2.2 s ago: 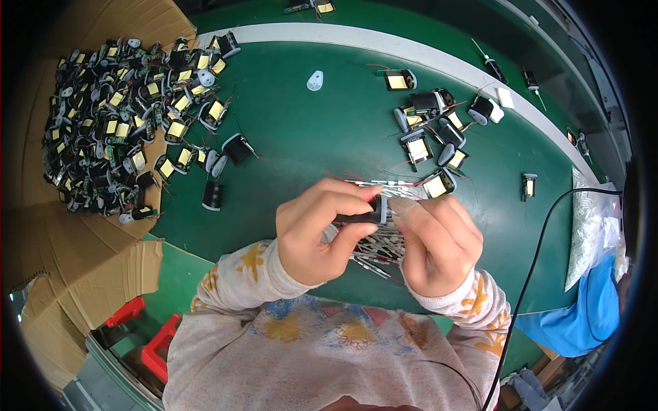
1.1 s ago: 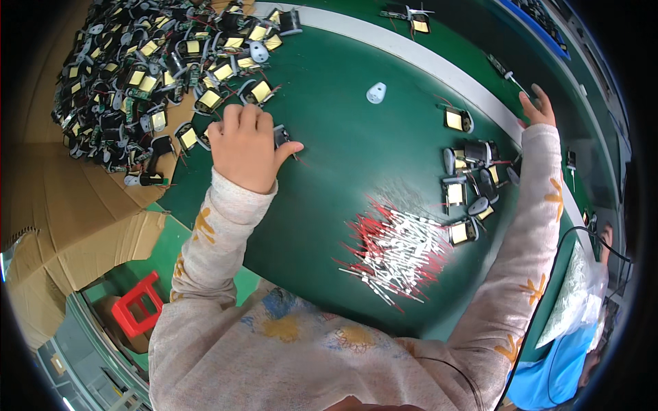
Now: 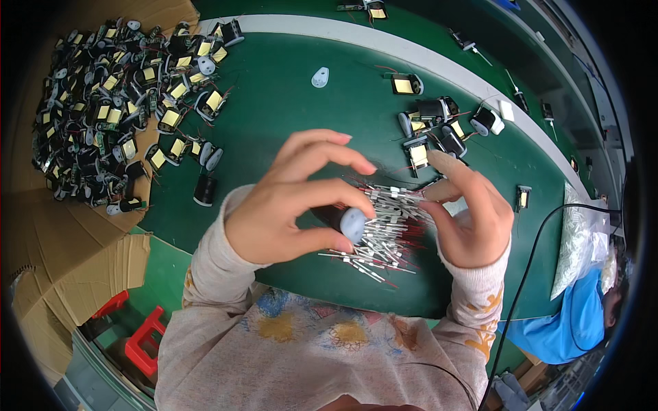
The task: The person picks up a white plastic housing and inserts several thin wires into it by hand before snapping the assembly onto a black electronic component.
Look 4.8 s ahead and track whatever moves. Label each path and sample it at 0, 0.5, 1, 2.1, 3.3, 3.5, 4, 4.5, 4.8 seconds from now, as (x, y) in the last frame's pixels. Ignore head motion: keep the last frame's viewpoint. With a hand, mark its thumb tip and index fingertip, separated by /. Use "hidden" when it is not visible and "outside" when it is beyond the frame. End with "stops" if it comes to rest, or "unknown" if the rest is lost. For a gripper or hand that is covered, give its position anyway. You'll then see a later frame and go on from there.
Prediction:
black module with grey cap: (342, 221) (352, 249) (358, 247) (363, 248) (362, 249) (360, 247) (362, 237) (365, 240) (368, 218)
white stick with red wires: (419, 197) (422, 232) (431, 230) (451, 279) (402, 299) (400, 298) (406, 245) (398, 229) (394, 220)
left hand: (346, 250)/(363, 210) (357, 292)/(378, 251) (366, 290)/(386, 248) (381, 274)/(374, 227) (376, 263)/(373, 229) (374, 270)/(366, 230) (380, 260)/(367, 224) (372, 247)/(365, 233) (373, 224)/(366, 208)
right hand: (434, 203)/(433, 159) (396, 244)/(404, 212) (404, 235)/(411, 218) (419, 282)/(437, 269) (413, 319)/(414, 307) (413, 320)/(413, 308) (404, 253)/(415, 239) (409, 258)/(403, 237) (400, 233)/(404, 212)

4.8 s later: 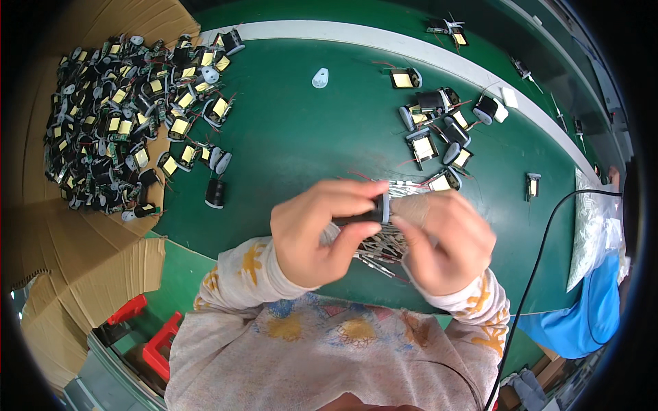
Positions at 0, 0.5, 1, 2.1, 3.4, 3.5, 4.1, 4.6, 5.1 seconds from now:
black module with grey cap: (368, 210) (361, 137) (428, 20) stops
black module with grey cap: hidden hidden hidden (309, 150) (378, 216) (379, 220) (377, 224) stops
white stick with red wires: (395, 211) (389, 125) (451, 30) stops
white stick with red wires: hidden hidden hidden (420, 176) (483, 243) (458, 259) (423, 267) (410, 259) (406, 254)
left hand: (374, 215)/(365, 198) (333, 144)/(315, 110) (228, 123)/(219, 105) (331, 168)/(318, 124) (387, 238)/(379, 188) (388, 242)/(376, 198) (383, 236)/(379, 215) stops
right hand: (402, 223)/(402, 201) (397, 112)/(388, 108) (455, 17)/(463, 12) (432, 181)/(423, 170) (448, 238)/(458, 223) (432, 254)/(446, 238) (416, 269)/(425, 258) (413, 260)/(425, 263) (408, 261)/(422, 264)

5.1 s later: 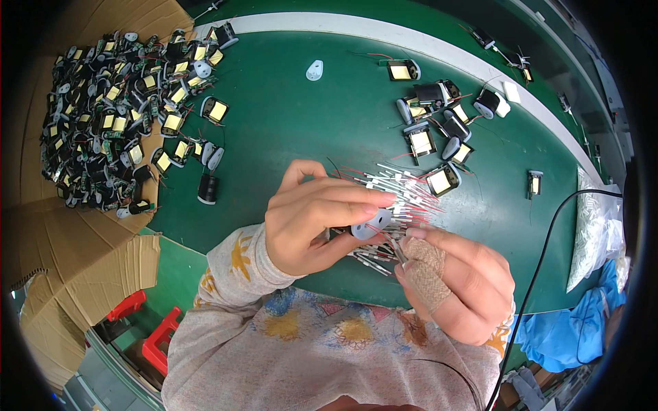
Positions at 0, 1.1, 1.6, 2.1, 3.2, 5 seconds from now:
black module with grey cap: (368, 224) (369, 225) (368, 229) (359, 233) (410, 260) (411, 7)
white stick with red wires: (401, 256) (407, 269) (426, 287) (420, 244) hidden hidden
left hand: (377, 235)/(373, 212) (375, 234)/(368, 208) (373, 232)/(371, 210) (377, 238)/(373, 207) (423, 272)/(412, 260) (233, 153)/(204, 133)
right hand: (404, 262)/(417, 267) (404, 282)/(412, 271) (411, 277)/(414, 258) (403, 242)/(406, 227) (448, 250)/(457, 219) (455, 14)/(450, 15)

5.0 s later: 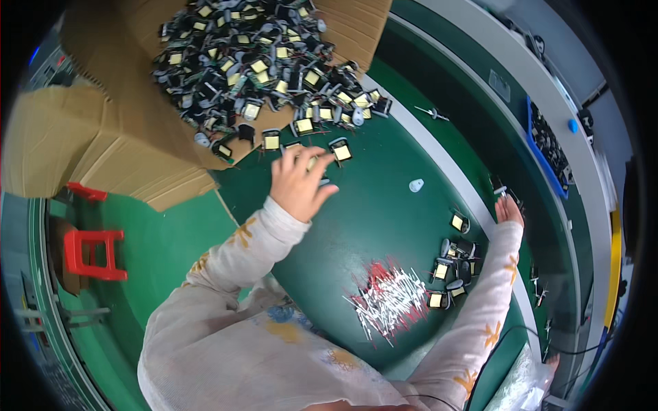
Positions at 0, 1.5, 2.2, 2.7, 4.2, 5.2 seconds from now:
black module with grey cap: (340, 151) (371, 189) (425, 245) (410, 301) (427, 294) (433, 299)
white stick with red wires: hidden (413, 296) (456, 304) (447, 311) (472, 332) (469, 331)
left hand: (335, 189)/(331, 159) (349, 175)/(368, 179) (416, 263)/(427, 241) (392, 326)/(411, 303) (409, 303)/(427, 279) (408, 307)/(421, 288)
right hand: (511, 198)/(507, 195) (410, 301)/(419, 282) (447, 313)/(469, 290) (434, 317)/(458, 304) (443, 331)/(458, 327) (420, 328)/(445, 323)

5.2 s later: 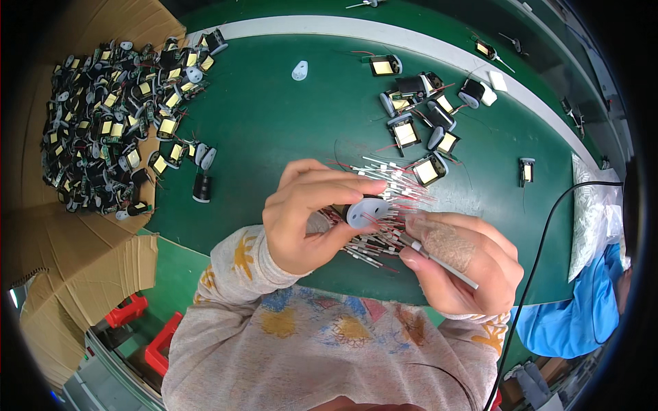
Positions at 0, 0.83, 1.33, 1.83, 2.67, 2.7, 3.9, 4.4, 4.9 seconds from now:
black module with grey cap: (362, 213) (369, 215) (376, 233) (354, 223) (339, 187) (335, 186) (381, 3) stops
black module with grey cap: (202, 187) (202, 187) (202, 187) (202, 187) (202, 187) (202, 187) (207, 191) (297, 150) (310, 146)
white stick with red wires: (440, 263) (439, 273) (421, 249) (386, 225) (405, 179) (402, 177) (410, 13) stops
left hand: (375, 220)/(357, 194) (373, 217)/(348, 195) (373, 231)/(361, 207) (364, 234)/(347, 208) (365, 188)/(354, 163) (364, 183)/(352, 160) (216, 203)/(202, 176) (301, 158)/(318, 129) (333, 178)/(308, 139)
right hand: (394, 251)/(421, 231) (403, 257)/(413, 235) (394, 242)/(402, 227) (409, 239)/(400, 217) (406, 179)/(399, 160) (409, 170)/(400, 152) (442, 108)/(436, 69) (369, 204)/(360, 197) (444, 163)/(439, 156)

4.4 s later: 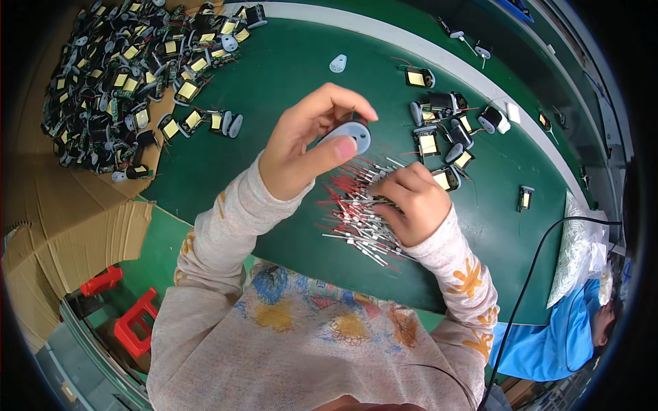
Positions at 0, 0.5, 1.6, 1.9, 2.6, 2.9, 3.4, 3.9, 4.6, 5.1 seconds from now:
black module with grey cap: (347, 135) (350, 134) (347, 138) (373, 197) (378, 215) (380, 216) (385, 201) (382, 198) (376, 199) (375, 198)
white stick with red wires: hidden (470, 165) (451, 146) (438, 162) (435, 189) (438, 183) (521, 199) (472, 229) (452, 255) (446, 258)
left hand: (356, 143)/(369, 119) (366, 170)/(352, 127) (341, 153)/(354, 112) (375, 234)/(381, 183) (378, 252)/(391, 204) (382, 250)/(396, 207) (388, 237)/(395, 192) (388, 235)/(386, 175) (384, 229)/(382, 182) (384, 228)/(378, 181)
right hand: (386, 203)/(379, 194) (470, 174)/(467, 167) (461, 160)/(460, 146) (457, 191)/(451, 157) (410, 203)/(421, 179) (412, 197)/(425, 172) (508, 200)/(517, 191) (434, 226)/(457, 211) (417, 246)/(438, 224) (427, 266)/(434, 229)

